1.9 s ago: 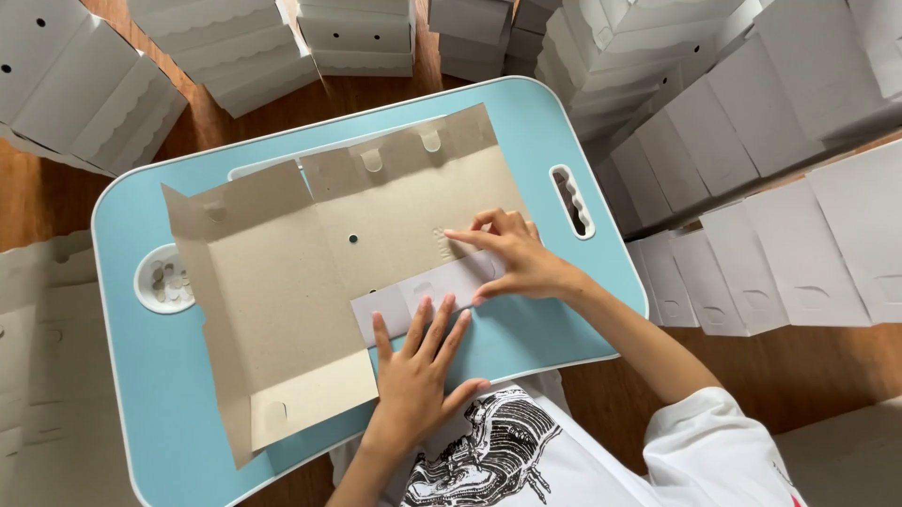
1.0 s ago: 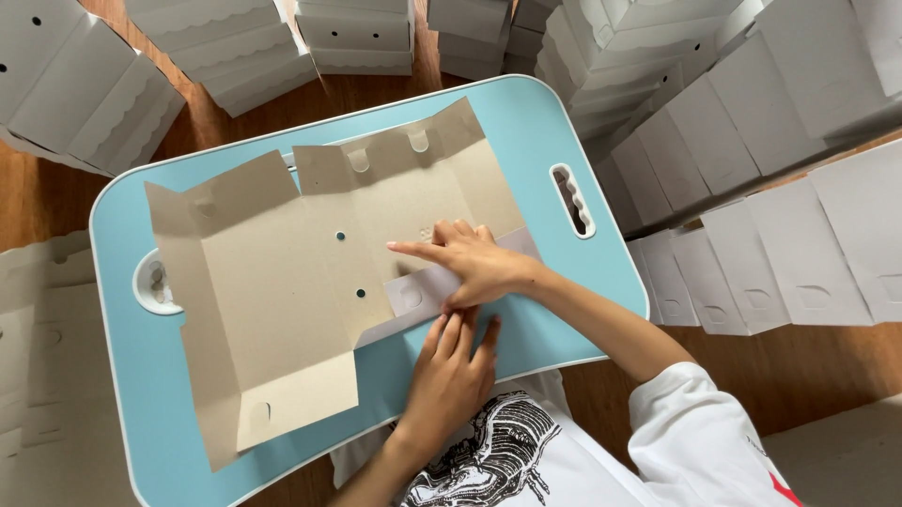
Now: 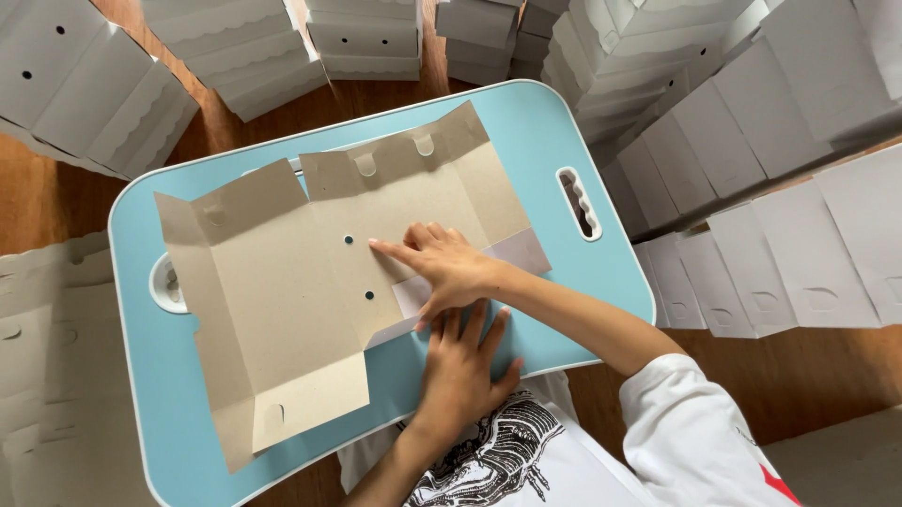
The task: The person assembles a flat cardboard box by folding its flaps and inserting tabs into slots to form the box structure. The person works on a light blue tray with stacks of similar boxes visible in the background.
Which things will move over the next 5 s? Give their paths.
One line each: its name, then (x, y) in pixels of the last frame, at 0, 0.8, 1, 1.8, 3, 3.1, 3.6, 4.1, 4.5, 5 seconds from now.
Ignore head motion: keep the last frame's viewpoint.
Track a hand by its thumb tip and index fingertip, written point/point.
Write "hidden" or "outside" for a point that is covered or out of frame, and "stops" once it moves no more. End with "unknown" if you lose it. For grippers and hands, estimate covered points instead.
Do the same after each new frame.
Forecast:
flat cardboard box blank: (350, 272) (372, 261) (373, 262) (376, 259) (398, 251) (400, 253) (415, 260) (426, 257) stops
left hand: (518, 360)/(503, 312) (483, 342)/(452, 318) (483, 343)/(454, 310) (480, 346)/(460, 319) (387, 311)/(374, 267) (383, 309)/(380, 266) (410, 319)/(392, 276) (429, 312)/(403, 272) (443, 317)/(409, 270) (444, 317)/(407, 269)
right hand: (420, 332)/(372, 242) (487, 301)/(463, 206) (516, 288)/(495, 188) (449, 310)/(410, 305) (447, 357)/(415, 320) (445, 357)/(417, 324) (446, 360)/(415, 337) (461, 341)/(441, 337) (487, 330)/(468, 335) (487, 330)/(476, 335)

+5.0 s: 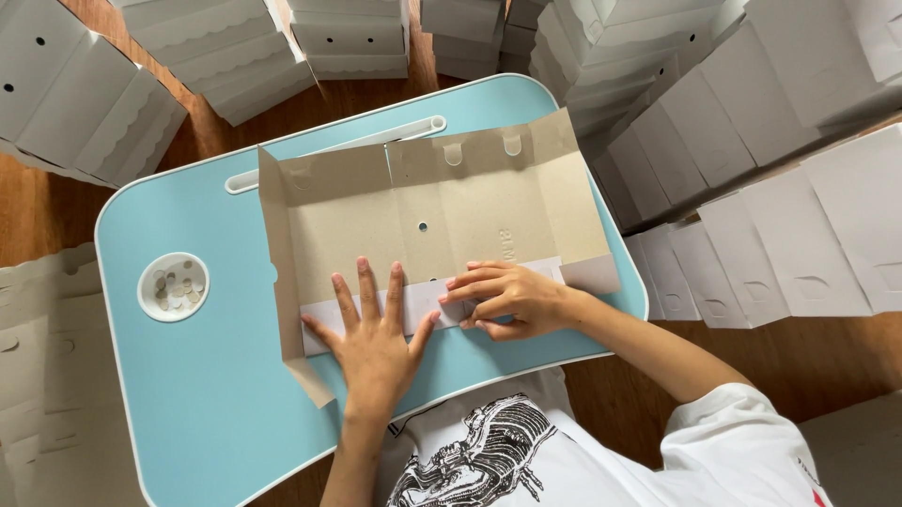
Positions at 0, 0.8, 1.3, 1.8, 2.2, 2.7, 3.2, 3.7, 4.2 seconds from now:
left hand: (435, 314)/(397, 266) (428, 311)/(398, 268) (439, 332)/(392, 270) (439, 370)/(396, 302) (286, 317)/(256, 260) (290, 318)/(255, 252) (277, 331)/(255, 257) (269, 335)/(255, 255) (262, 337)/(255, 256)
right hand: (478, 326)/(467, 330) (467, 330)/(446, 332) (423, 349)/(405, 327) (408, 347)/(390, 336) (392, 352)/(364, 338) (354, 352)/(327, 341) (320, 359)/(300, 342) (320, 361)/(293, 350) (327, 365)/(302, 351)

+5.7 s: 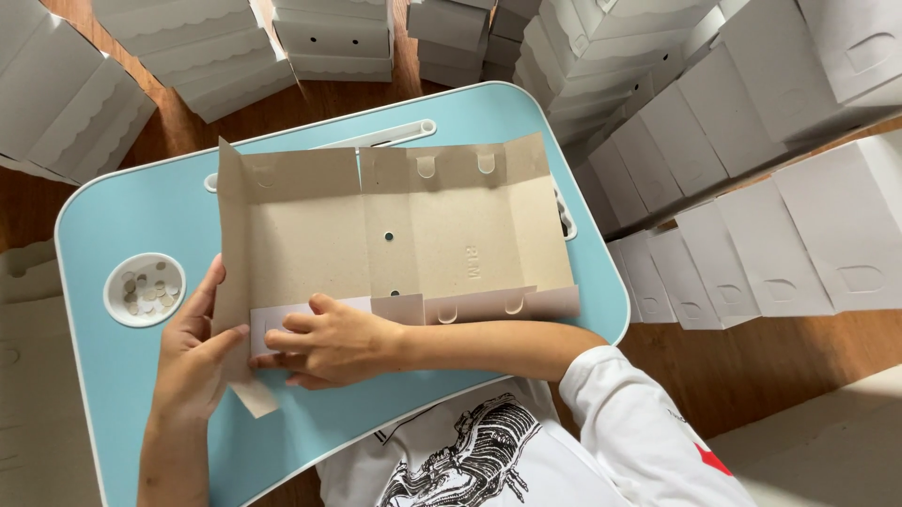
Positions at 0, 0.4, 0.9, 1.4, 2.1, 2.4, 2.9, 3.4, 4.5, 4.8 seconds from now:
flat cardboard box blank: (385, 256) (389, 257) (391, 255) (405, 254) (430, 234) (435, 248) (433, 249) (456, 258) (445, 235) (447, 242)
left hand: (243, 329)/(220, 262) (233, 342)/(236, 260) (240, 348)/(239, 268) (260, 349)/(255, 268) (307, 317)/(296, 269) (302, 301)/(295, 265) (297, 299)/(296, 276) (311, 315)/(316, 302) (310, 387)/(295, 289) (308, 384)/(293, 283)
right hand: (285, 382)/(250, 359) (314, 386)/(286, 353) (357, 366)/(332, 346) (412, 345)/(395, 335) (351, 415)/(344, 363) (337, 410)/(299, 381) (317, 367)/(299, 367) (309, 381)/(291, 382) (344, 373)/(303, 377) (331, 382)/(292, 337)

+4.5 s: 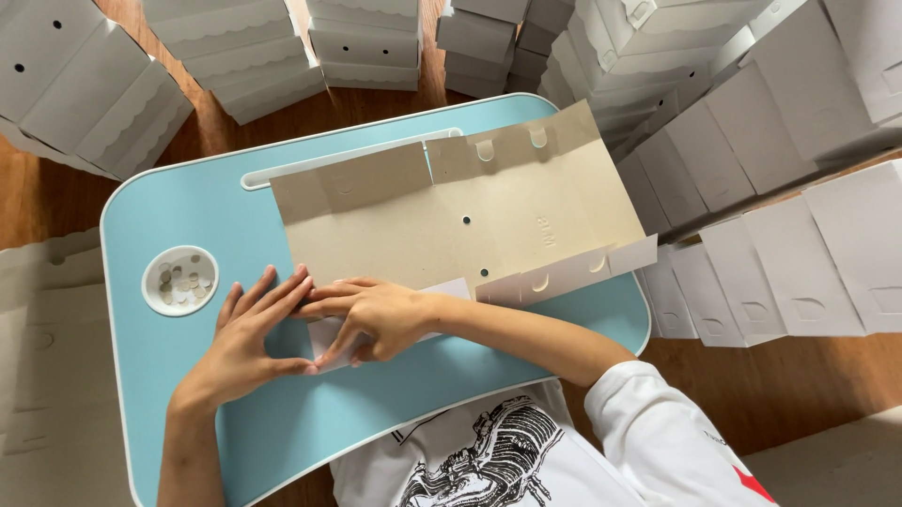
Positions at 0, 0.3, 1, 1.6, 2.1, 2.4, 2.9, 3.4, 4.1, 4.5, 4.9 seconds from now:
flat cardboard box blank: (457, 237) (458, 243) (463, 259) (463, 249) (449, 245) (447, 237) (405, 240) (404, 236) (392, 237) (392, 238) (373, 234)
left hand: (320, 377)/(310, 282) (318, 374)/(309, 276) (316, 349)/(304, 269) (317, 349)/(303, 268) (288, 326)/(296, 259) (272, 258)/(249, 198) (279, 161)/(251, 167) (310, 115)/(259, 134) (317, 130)/(302, 124) (309, 137)/(289, 119) (271, 141)/(259, 125)
right hand: (353, 365)/(314, 367) (340, 374)/(305, 328) (294, 377)/(291, 314) (316, 380)/(297, 313) (413, 341)/(339, 311) (471, 350)/(432, 317) (416, 379)/(400, 331) (362, 401)/(352, 340) (534, 348)/(564, 275) (529, 350)/(558, 301) (523, 345)/(550, 295)

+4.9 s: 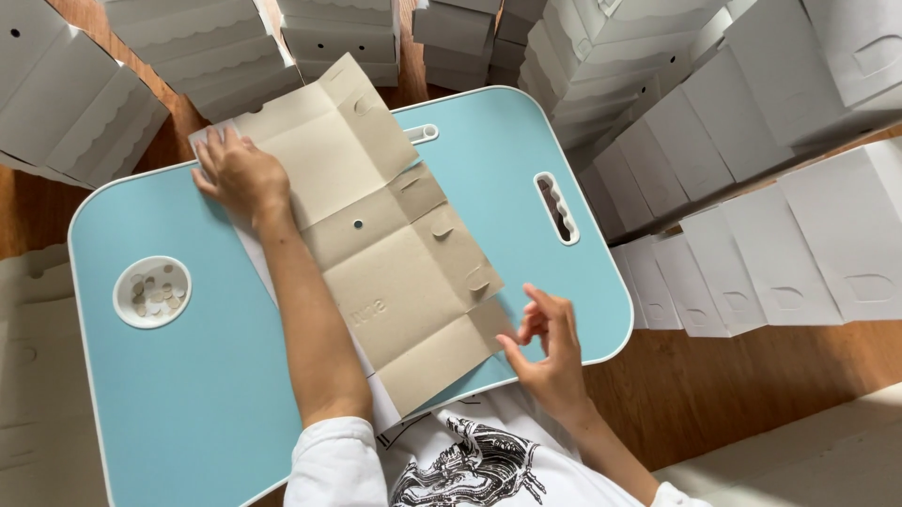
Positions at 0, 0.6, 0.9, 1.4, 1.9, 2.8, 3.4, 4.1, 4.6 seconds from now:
flat cardboard box blank: (348, 234) (339, 235) (324, 236) stops
left hand: (243, 143)/(230, 127) (276, 132)/(238, 123) (252, 135)/(208, 128) (250, 136)/(206, 128) (245, 138)/(209, 129) (245, 139)/(210, 130) (247, 139)/(212, 131) (250, 138)/(216, 129) (248, 137)/(220, 128)
right hand: (502, 339)/(526, 289) (413, 421)/(427, 326) (434, 417)/(415, 328) (410, 432)/(423, 328) (430, 450)/(441, 346) (424, 417)/(436, 320) (430, 457)/(428, 364) (409, 456)/(405, 353) (448, 461)/(444, 374)

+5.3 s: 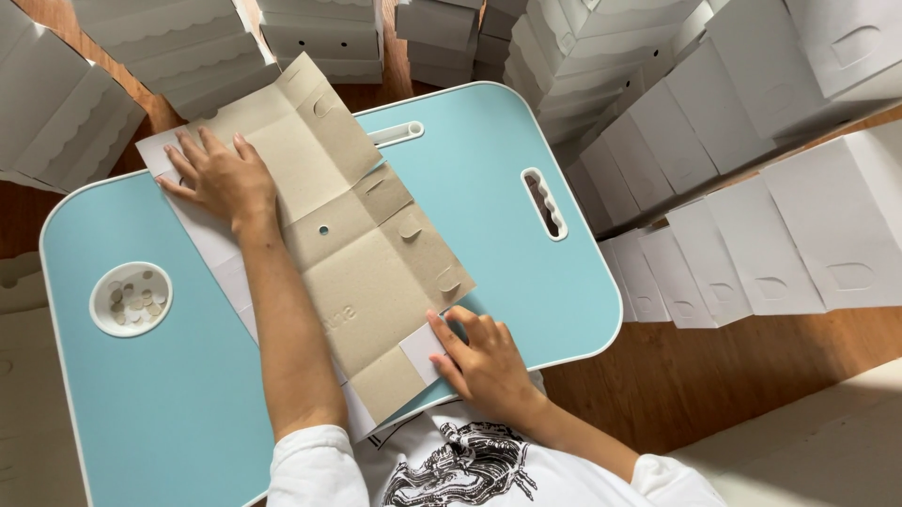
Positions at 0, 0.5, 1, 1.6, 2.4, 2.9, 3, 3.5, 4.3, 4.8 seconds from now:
right hand: (434, 357)/(431, 315) (442, 349)/(437, 311) (472, 377)/(461, 354) (438, 354)/(440, 331) (380, 407)/(385, 323) (349, 379)/(350, 280) (342, 368)/(340, 271) (334, 338)/(342, 246) (371, 250)/(370, 236) (364, 264)/(367, 236)

